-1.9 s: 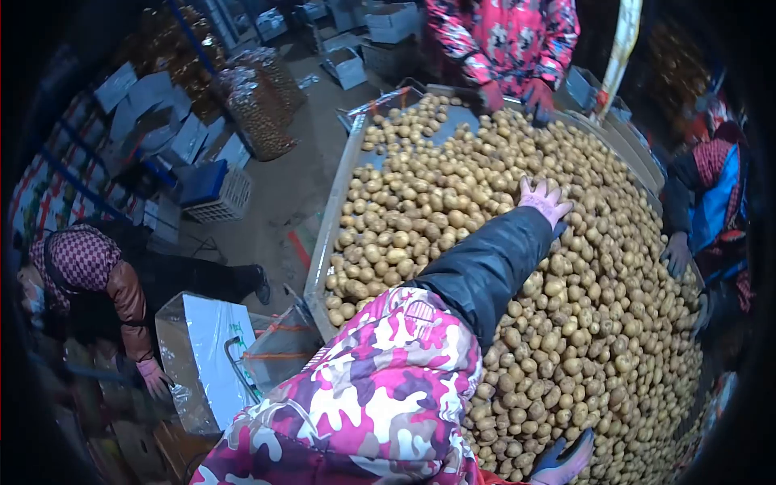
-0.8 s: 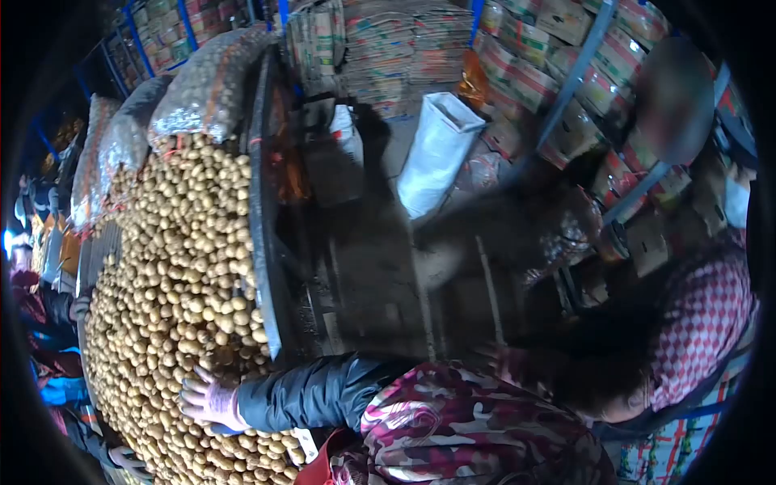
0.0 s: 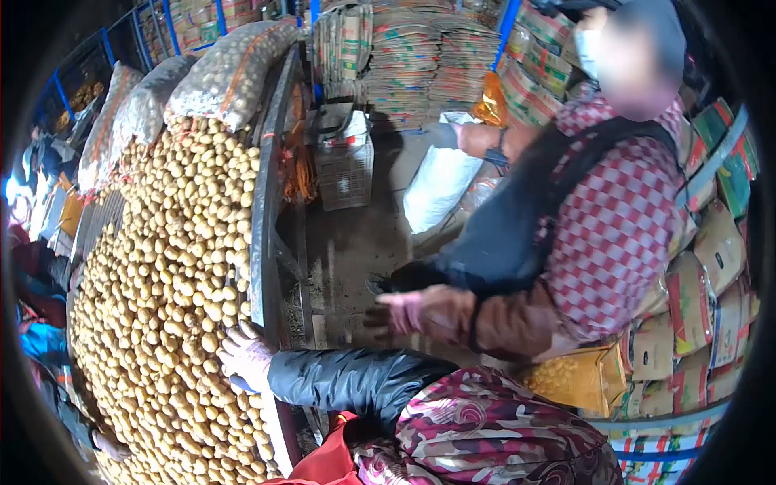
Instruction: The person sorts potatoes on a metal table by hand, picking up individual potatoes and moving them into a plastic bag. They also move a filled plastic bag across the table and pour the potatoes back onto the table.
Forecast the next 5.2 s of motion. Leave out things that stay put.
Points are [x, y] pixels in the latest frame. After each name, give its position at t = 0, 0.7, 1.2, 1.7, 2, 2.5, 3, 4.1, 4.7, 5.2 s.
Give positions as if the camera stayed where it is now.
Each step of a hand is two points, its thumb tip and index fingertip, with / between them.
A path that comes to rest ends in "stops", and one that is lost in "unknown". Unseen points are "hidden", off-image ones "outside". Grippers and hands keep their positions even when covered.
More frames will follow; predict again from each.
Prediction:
left hand: [186, 454]/[169, 454] outside outside outside outside outside [185, 462]/[166, 453] [144, 473]/[133, 465] outside outside
right hand: [236, 380]/[224, 353] [235, 381]/[223, 354] [234, 380]/[222, 354] [234, 380]/[222, 354] [232, 379]/[222, 354] [233, 378]/[222, 356] [239, 373]/[222, 355] [233, 378]/[220, 360] [237, 366]/[224, 349] [227, 418]/[197, 394]

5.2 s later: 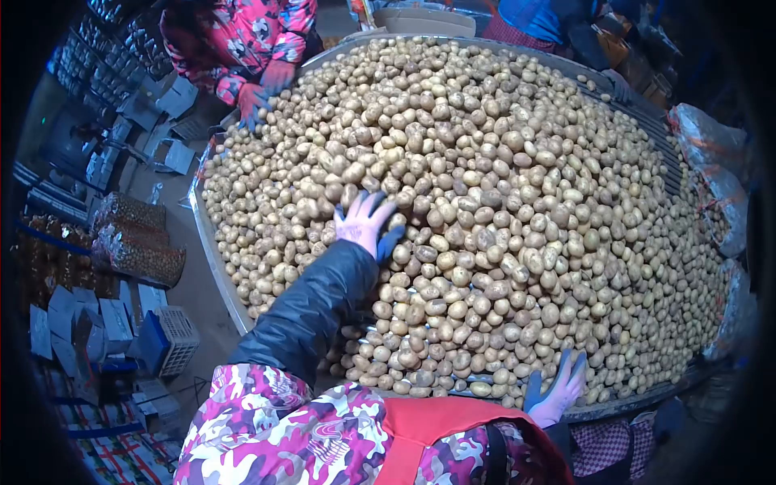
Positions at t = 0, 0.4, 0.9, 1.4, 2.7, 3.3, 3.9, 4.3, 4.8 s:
left hand: [399, 230]/[393, 201] [357, 160]/[349, 135] [448, 180]/[451, 159] [376, 223]/[373, 210] [404, 172]/[400, 161] [419, 182]/[407, 170] [413, 173]/[398, 172] [405, 169]/[396, 179] [437, 172]/[431, 159]

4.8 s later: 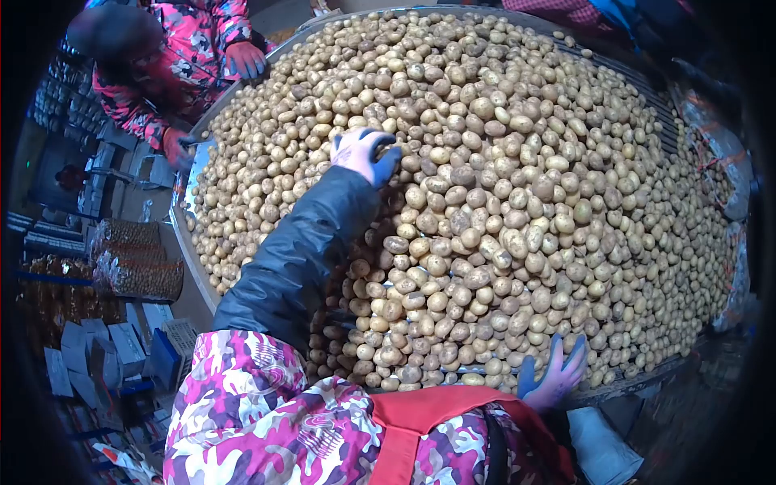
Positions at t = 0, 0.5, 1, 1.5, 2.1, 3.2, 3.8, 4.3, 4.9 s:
left hand: [398, 155]/[391, 141] [417, 153]/[409, 132] [399, 200]/[399, 184] [496, 348]/[520, 332] [413, 199]/[412, 183] [288, 329]/[263, 308] stops
right hand: [529, 360]/[560, 339] [529, 362]/[559, 339] [530, 364]/[560, 342] [525, 365]/[555, 341] [530, 364]/[558, 341] [513, 308]/[542, 242] [389, 154]/[406, 94] [330, 80]/[338, 58] [324, 84]/[321, 83]

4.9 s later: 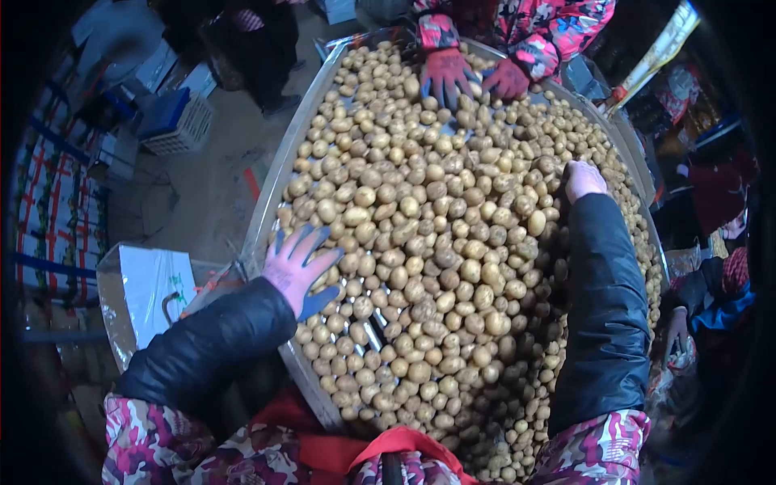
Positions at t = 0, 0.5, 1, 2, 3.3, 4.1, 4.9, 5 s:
small yellow potato: [569, 171] [488, 314] [164, 369] hidden hidden hidden hidden hidden
left hand: [332, 292]/[336, 253] [329, 283]/[333, 251] [311, 284]/[308, 250] [272, 249]/[233, 238] [277, 259]/[233, 242] [285, 268]/[267, 271] [283, 261]/[237, 245] [284, 263]/[237, 246]
right hand: [574, 178]/[570, 170] [488, 309]/[506, 294] [258, 400]/[252, 360] [551, 418]/[606, 411] [558, 240]/[583, 229] [387, 380]/[412, 343] [475, 437]/[528, 413] [485, 419]/[535, 394]

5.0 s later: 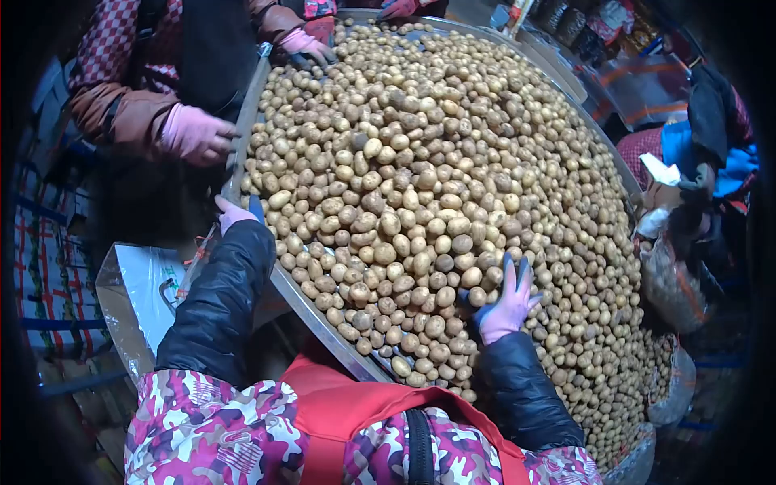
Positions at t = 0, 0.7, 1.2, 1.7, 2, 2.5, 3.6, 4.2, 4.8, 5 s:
left hand: [255, 199]/[216, 198] [254, 192]/[226, 191] [265, 195]/[244, 184] [265, 222]/[230, 220] [268, 225]/[238, 225] [267, 224]/[228, 222] [269, 224]/[228, 225] [397, 338]/[393, 299] [238, 290]/[202, 269] [262, 237]/[231, 228]
right hand: [468, 297]/[505, 254] [422, 167]/[439, 136] [583, 397]/[603, 393] [616, 342]/[629, 342] [607, 269]/[619, 268] [477, 205]/[498, 184] [556, 263]/[550, 258] [470, 345]/[482, 322] [437, 357]/[461, 325] [423, 334]/[454, 292]

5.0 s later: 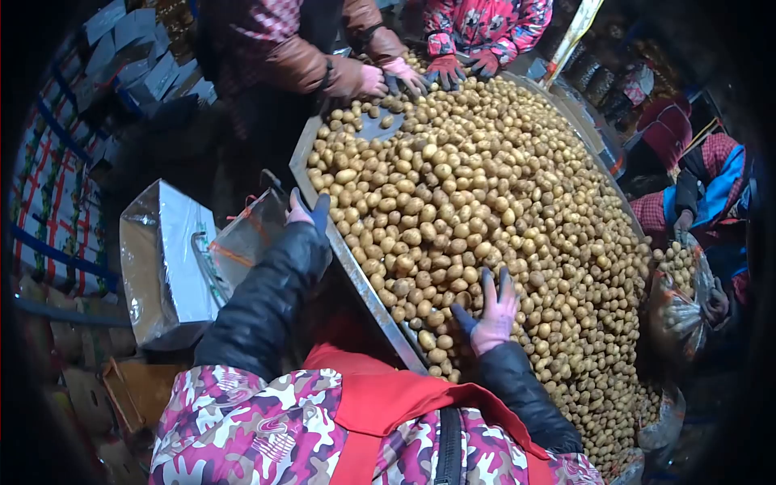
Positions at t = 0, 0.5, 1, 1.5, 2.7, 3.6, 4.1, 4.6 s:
left hand: [327, 200]/[295, 190] [331, 194]/[298, 193] [326, 192]/[297, 193] [319, 193]/[295, 193] [323, 194]/[293, 192] [320, 192]/[295, 193] [343, 203]/[310, 188] [336, 203]/[305, 186]
right hand: [456, 306]/[487, 269] [446, 196]/[465, 160] [441, 148]/[456, 129] [492, 352]/[520, 326] [522, 261]/[551, 227] [556, 353]/[570, 348] [542, 397]/[563, 390] [564, 385]/[584, 385]

